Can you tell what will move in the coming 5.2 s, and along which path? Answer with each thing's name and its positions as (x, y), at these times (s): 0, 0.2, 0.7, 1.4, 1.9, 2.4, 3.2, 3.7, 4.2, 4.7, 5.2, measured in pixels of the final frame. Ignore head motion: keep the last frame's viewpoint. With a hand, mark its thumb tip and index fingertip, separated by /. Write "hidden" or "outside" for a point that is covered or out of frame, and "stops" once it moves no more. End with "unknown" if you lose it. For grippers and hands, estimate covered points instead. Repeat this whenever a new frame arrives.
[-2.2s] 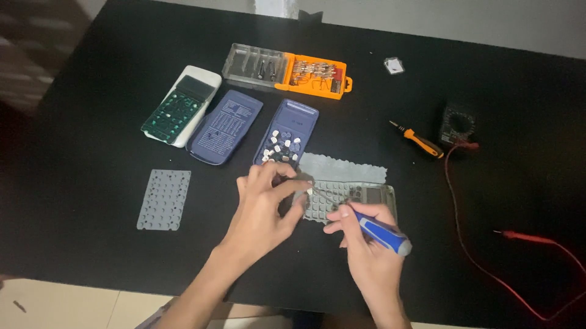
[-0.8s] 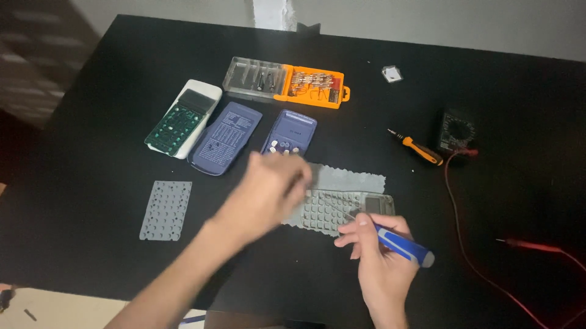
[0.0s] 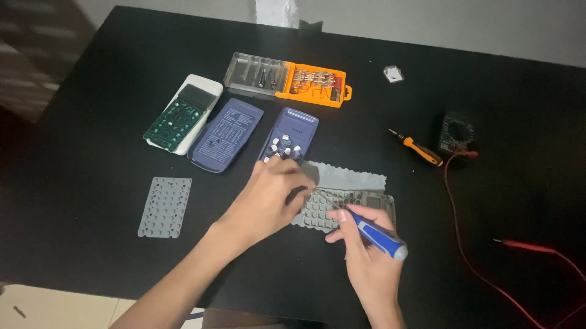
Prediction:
blue-handled screwdriver: (370, 231) (368, 234) (366, 237) (370, 238) (397, 240) (441, 257) (461, 272) (429, 252) (407, 239) (399, 236) (399, 236)
gray calculator front shell: (346, 208) (346, 208) (346, 210) (347, 209) (342, 206) (342, 206) (351, 191) (333, 199) (343, 193) (329, 194) (333, 198)
left hand: (308, 197)/(312, 192) (305, 197)/(314, 190) (301, 199)/(311, 189) (302, 193)/(310, 188) (293, 184)/(297, 185) (284, 158)/(277, 152) (345, 210)/(345, 180) (307, 195)/(336, 187) (324, 189)/(333, 195) (341, 222)/(316, 188) (349, 243)/(319, 196)
right hand: (340, 216)/(346, 207) (337, 220)/(343, 208) (336, 219)/(344, 208) (337, 221)/(342, 210) (355, 214)/(358, 210) (394, 221)/(401, 214) (430, 235)/(431, 232) (399, 224)/(406, 218) (398, 234)/(380, 208) (403, 234)/(381, 205) (417, 158)/(423, 148)

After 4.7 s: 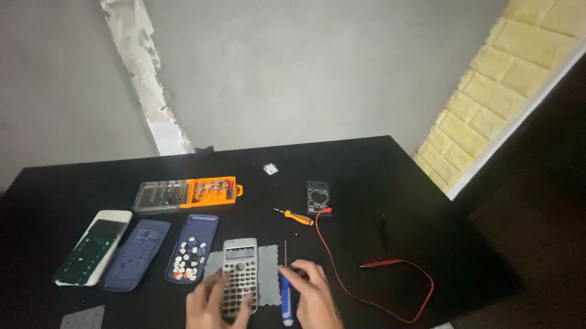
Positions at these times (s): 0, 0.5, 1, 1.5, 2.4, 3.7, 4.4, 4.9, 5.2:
gray calculator front shell: (240, 277) (244, 279) (245, 282) (224, 274) (232, 274) stops
orange and black screwdriver: (295, 217) (293, 217) (279, 234) (283, 227) (270, 261) (267, 265) (268, 260) (265, 260) (260, 262)
left hand: (254, 298)/(228, 275) (265, 315)/(230, 282) (270, 314)/(236, 286) (206, 304)/(225, 316) (212, 306)/(214, 314) (220, 308)/(216, 315) stops
right hand: (303, 289)/(280, 271) (299, 225)/(300, 217) (284, 224)/(281, 233) (288, 226)/(287, 223) (264, 268)/(267, 263) (263, 272)/(267, 269) (263, 265)/(266, 265) (258, 266)/(262, 264) (253, 271)/(258, 265)

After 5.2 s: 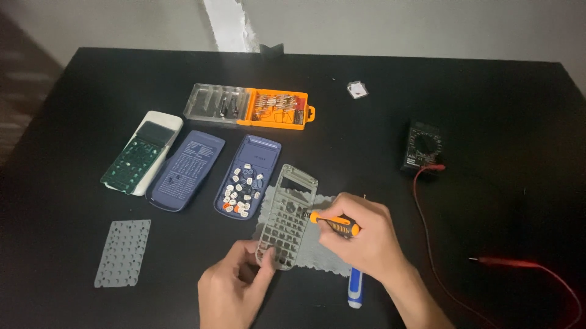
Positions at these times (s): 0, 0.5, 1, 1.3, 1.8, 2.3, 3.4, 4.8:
gray calculator front shell: (287, 217) (292, 216) (293, 217) (294, 217) (295, 217) (295, 217) (300, 219) (260, 205)
orange and black screwdriver: (331, 221) (338, 220) (336, 218) (338, 218) (344, 213) (337, 219) (346, 218) (384, 234)
left hand: (272, 255)/(266, 259) (272, 255)/(265, 258) (272, 256)/(268, 257) (272, 257)/(269, 252) (273, 255)/(268, 257) (274, 256)/(269, 255) (275, 257)/(271, 255) (245, 249)/(246, 254)
right hand: (318, 227)/(326, 223) (324, 227)/(330, 224) (327, 221)/(328, 219) (329, 224)/(332, 223) (334, 212)/(337, 212) (329, 218)/(338, 220) (336, 217)/(338, 216) unknown

